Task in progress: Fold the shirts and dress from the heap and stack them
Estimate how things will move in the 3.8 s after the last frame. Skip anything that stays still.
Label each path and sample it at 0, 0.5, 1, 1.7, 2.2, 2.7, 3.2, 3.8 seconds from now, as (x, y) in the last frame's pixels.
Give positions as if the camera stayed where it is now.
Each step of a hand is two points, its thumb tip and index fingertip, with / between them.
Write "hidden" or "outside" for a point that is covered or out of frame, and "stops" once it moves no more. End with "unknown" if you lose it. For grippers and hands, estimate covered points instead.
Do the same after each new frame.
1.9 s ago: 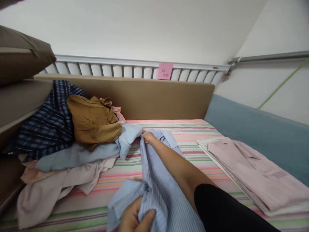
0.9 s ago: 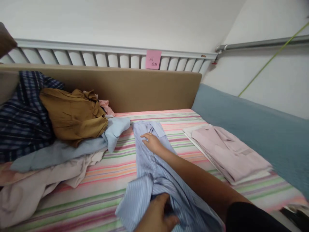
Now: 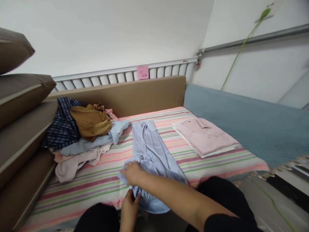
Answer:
left hand: (140, 191)/(136, 195) (140, 192)/(137, 196) (139, 192)/(137, 189) (135, 195)/(134, 196) (138, 195)/(138, 191) (150, 182)/(150, 183) (151, 156)/(152, 153) (157, 165)/(147, 159)
right hand: (125, 181)/(123, 171) (127, 181)/(125, 175) (142, 135)/(141, 135) (179, 93)/(179, 92) (178, 96)/(179, 96) (169, 101)/(170, 103) (155, 152)/(152, 150) (153, 172)/(145, 164)

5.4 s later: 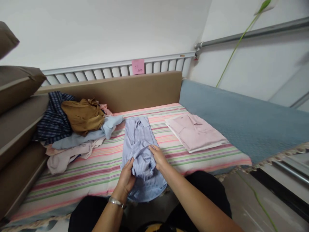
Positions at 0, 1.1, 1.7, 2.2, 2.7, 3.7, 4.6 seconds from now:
left hand: (136, 158)/(138, 156) (135, 171)/(141, 165) (140, 161)/(144, 161) (134, 156)/(141, 156) (140, 158)/(144, 156) (135, 167)/(133, 164) (133, 177)/(136, 175)
right hand: (149, 146)/(148, 147) (147, 159)/(144, 158) (148, 158)/(144, 160) (150, 159)/(149, 161) (151, 165)/(147, 159) (159, 133)/(159, 133) (156, 108)/(156, 111)

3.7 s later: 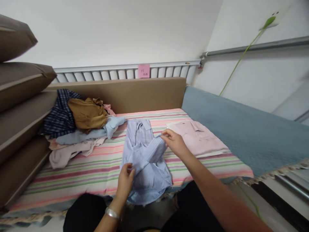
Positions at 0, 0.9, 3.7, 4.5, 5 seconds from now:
light blue striped shirt: (145, 161) (143, 159) (145, 149) (141, 163) (144, 170)
left hand: (134, 168)/(132, 165) (132, 178)/(135, 176) unknown
right hand: (161, 136)/(161, 136) (159, 112)/(158, 114) (134, 124)/(134, 123) (138, 173)/(139, 173) (140, 192)/(140, 191)

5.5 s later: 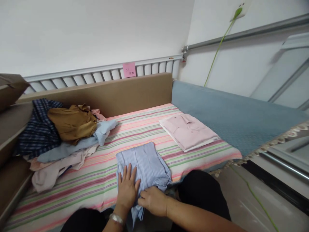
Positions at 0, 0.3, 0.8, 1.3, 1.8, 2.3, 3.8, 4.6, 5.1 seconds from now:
light blue striped shirt: (145, 173) (145, 172) (144, 169) (135, 152) (132, 154) (136, 156) stops
left hand: (138, 179)/(137, 168) (134, 157)/(133, 152) (138, 149)/(137, 146) (125, 138)/(123, 133) (116, 157)/(116, 161) (117, 154)/(117, 159) (123, 161)/(119, 166) (122, 160)/(121, 163) (114, 162)/(114, 164)
right hand: (143, 204)/(143, 203) (146, 202)/(146, 201) (142, 201)/(143, 198) (134, 167)/(135, 167) (140, 164)/(143, 167) (149, 144)/(150, 146) (152, 146)/(152, 148) stops

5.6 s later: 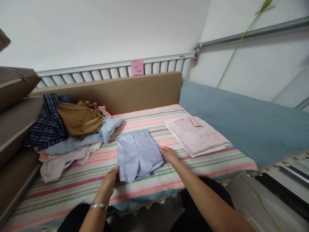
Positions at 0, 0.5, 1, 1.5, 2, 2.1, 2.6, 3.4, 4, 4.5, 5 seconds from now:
left hand: (119, 165)/(120, 171) (123, 169)/(119, 172) (119, 168)/(115, 168) (136, 183)/(138, 175) (139, 177)/(141, 178) (141, 180)/(144, 182) (121, 168)/(121, 166) (121, 169)/(122, 173) (120, 171)/(124, 175) (132, 169)/(130, 159) (136, 171)/(133, 161)
right hand: (160, 148)/(159, 152) (162, 157)/(163, 161) (162, 157)/(163, 161) (149, 173)/(144, 170) (146, 180)/(142, 178) (148, 173)/(144, 174) (140, 173)/(135, 167) (122, 139)/(121, 137) (119, 139)/(120, 140) (140, 150)/(140, 144) (140, 155)/(140, 148)

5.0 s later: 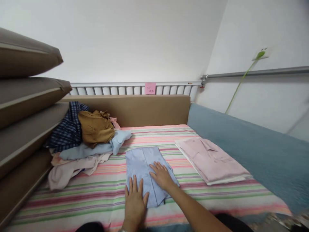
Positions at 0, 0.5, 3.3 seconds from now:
light blue striped shirt: (149, 174) (151, 175) (171, 196)
left hand: (146, 192)/(143, 179) (130, 180)/(123, 179) (151, 173)/(150, 168)
right hand: (151, 173)/(150, 165) (172, 174)/(172, 171) unknown

